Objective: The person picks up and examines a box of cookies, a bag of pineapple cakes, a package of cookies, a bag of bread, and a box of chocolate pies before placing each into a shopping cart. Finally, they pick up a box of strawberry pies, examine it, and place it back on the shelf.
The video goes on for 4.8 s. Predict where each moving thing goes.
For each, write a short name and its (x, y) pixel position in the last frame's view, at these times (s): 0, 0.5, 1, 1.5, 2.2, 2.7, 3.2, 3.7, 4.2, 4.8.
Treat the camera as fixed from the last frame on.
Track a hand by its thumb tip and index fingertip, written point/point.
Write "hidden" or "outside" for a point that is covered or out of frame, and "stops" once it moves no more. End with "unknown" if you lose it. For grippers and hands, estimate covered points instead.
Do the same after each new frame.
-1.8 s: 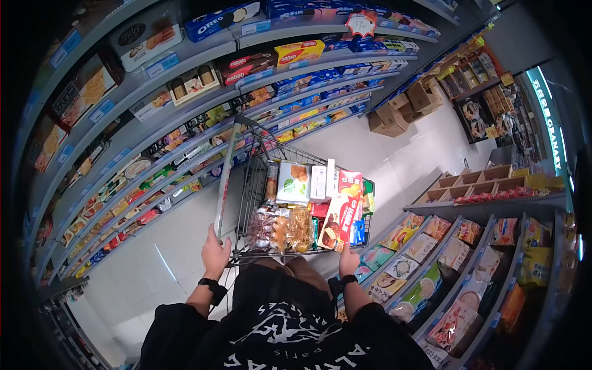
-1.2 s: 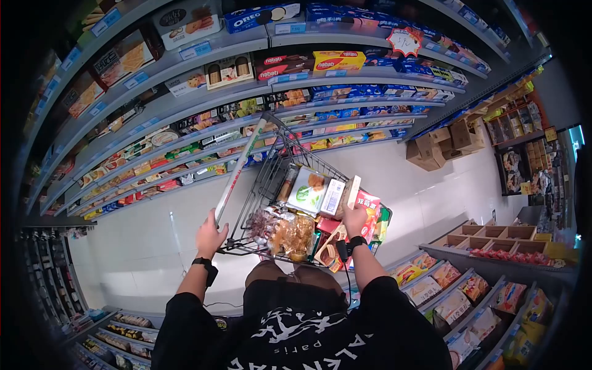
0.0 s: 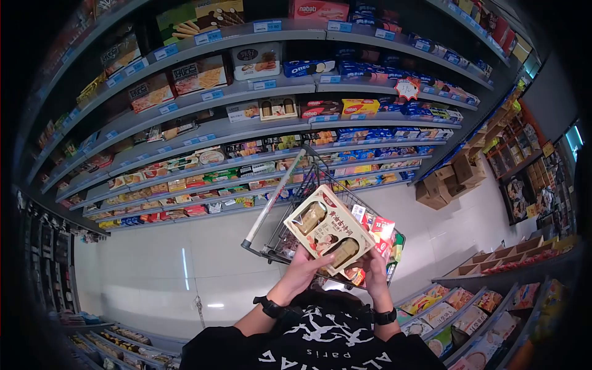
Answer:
beige windowed cookie box: (328, 230) (341, 238) (336, 256) (330, 249) (319, 254) (329, 227) (313, 133) (273, 109) stops
wire shopping cart: (319, 213) (319, 213) (319, 213) (319, 213) (319, 213) (319, 213) (311, 227) (301, 223) (301, 226) (302, 229)
left hand: (331, 257)/(328, 234) (311, 251)/(306, 234) (315, 264)/(305, 252) (299, 246)/(300, 234) (298, 243)/(312, 240) (275, 227)/(287, 226) (264, 219)/(255, 217) (263, 214)/(256, 215) (263, 211)/(257, 211) (265, 210)/(256, 212)
right hand: (369, 258)/(361, 239) (370, 249)/(381, 233) (361, 258)/(367, 240) (371, 264)/(368, 242) (337, 281)/(340, 246) (355, 236)/(360, 216) (329, 135)/(333, 129) (285, 106)/(288, 102) (282, 114)/(281, 103) (276, 137)/(275, 128)

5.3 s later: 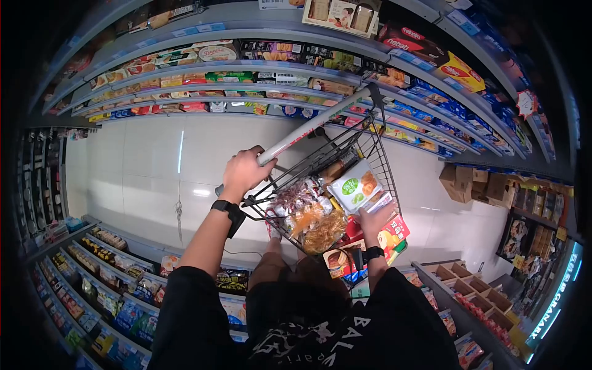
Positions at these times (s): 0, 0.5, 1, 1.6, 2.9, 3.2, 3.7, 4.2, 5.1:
white Landy Castle cookie box: (379, 205) (407, 240) (354, 330) outside outside outside (268, 360) (279, 365) (138, 282)
left hand: (275, 162)/(262, 157) (276, 164)/(263, 145) (329, 343)/(332, 293) (218, 363)/(218, 319) (204, 358)/(238, 333) (215, 362)/(252, 339) (200, 355)/(240, 340) outside/(242, 366) (143, 327)/(120, 280)
right hand: (362, 208)/(392, 201) (410, 254)/(415, 240) (367, 344)/(394, 299) outside/(335, 335) outside outside outside/(315, 365) (309, 368)/(314, 339) (147, 305)/(150, 277)

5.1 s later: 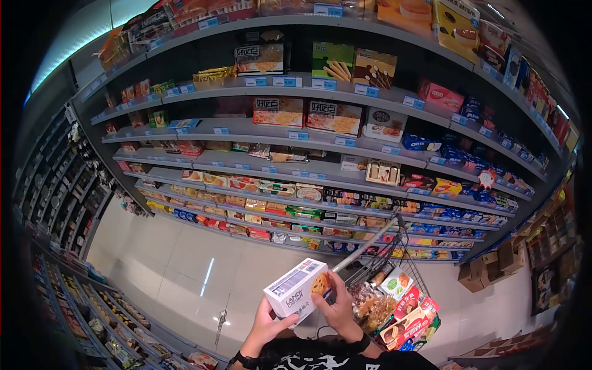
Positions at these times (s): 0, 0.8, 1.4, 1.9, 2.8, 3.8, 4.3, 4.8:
white Landy Castle cookie box: (298, 290) (276, 221) (345, 172) (347, 172) (352, 169) stops
green pineapple cake bag: (433, 329) (433, 329) (433, 329) (433, 329) (433, 329) (433, 329) (429, 330) (449, 332)
left hand: (298, 317)/(281, 287) (252, 254)/(238, 224) (265, 197)/(267, 189) (270, 191)/(273, 186) (256, 266)/(265, 255) (338, 326)/(336, 311) (343, 338)/(337, 325) (347, 341)/(343, 328)
right hand: (312, 297)/(329, 272) (263, 233)/(283, 205) (337, 163)/(358, 156) (339, 165)/(354, 162) (355, 313)/(367, 315) (423, 329)/(424, 328) (418, 336)/(421, 339) (451, 342)/(449, 343)

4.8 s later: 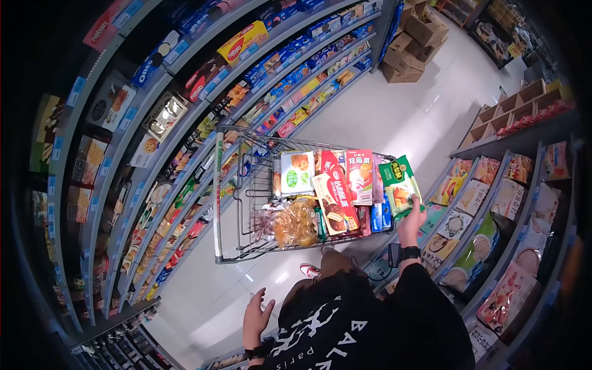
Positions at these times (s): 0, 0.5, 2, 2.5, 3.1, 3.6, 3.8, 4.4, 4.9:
green pineapple cake bag: (401, 186) (270, 291) (224, 359) outside outside outside outside outside outside
left hand: (274, 302)/(264, 289) (226, 334)/(220, 311) (233, 369)/(212, 368) outside outside outside outside outside outside
right hand: (414, 196)/(414, 194) (295, 288)/(290, 269) (235, 361)/(229, 344) outside outside/(216, 352) outside/(215, 365) outside outside (190, 367)/(186, 359)

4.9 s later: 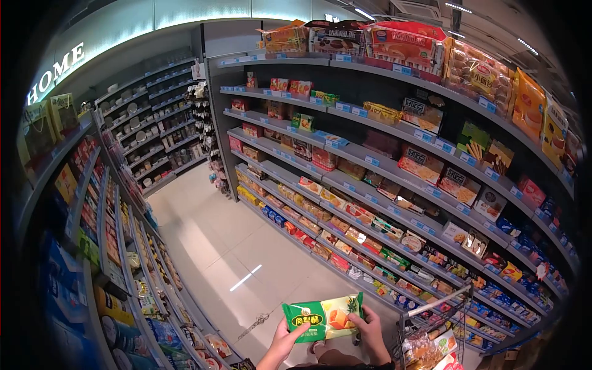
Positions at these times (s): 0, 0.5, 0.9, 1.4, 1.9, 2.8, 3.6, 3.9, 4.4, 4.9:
green pineapple cake bag: (323, 318) (317, 238) (312, 210) (299, 139) (295, 115) (296, 118) hidden hidden hidden hidden
left hand: (307, 324)/(304, 314) (303, 240)/(295, 234) (295, 212)/(289, 209) (277, 177)/(270, 172) (261, 183)/(258, 181) (288, 226)/(292, 219) (365, 330)/(376, 328) (390, 356)/(400, 354) outside (431, 369)/(441, 349)
right hand: (350, 315)/(351, 306) (335, 236)/(334, 229) (326, 207)/(326, 207) (305, 147)/(313, 143) (302, 119)/(310, 118) (332, 269)/(338, 268) outside outside outside outside

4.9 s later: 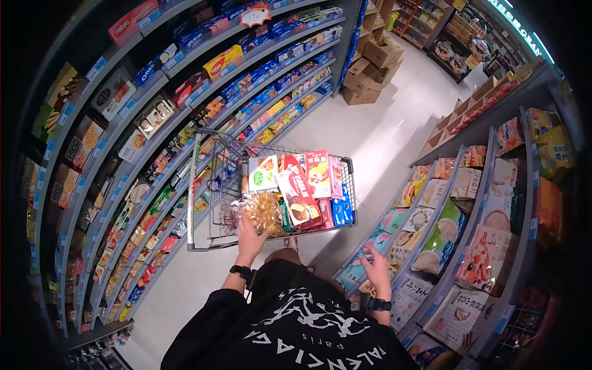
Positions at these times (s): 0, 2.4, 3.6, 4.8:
white cookie package with green logo: (264, 172) (228, 167) (212, 265) (208, 322)
left hand: (269, 232)/(245, 212) (225, 187)/(223, 191) (226, 297)/(196, 289) (223, 342)/(197, 317)
right hand: (361, 257)/(366, 246) (349, 189)/(347, 183) (244, 248)/(231, 226) (226, 297)/(200, 269)

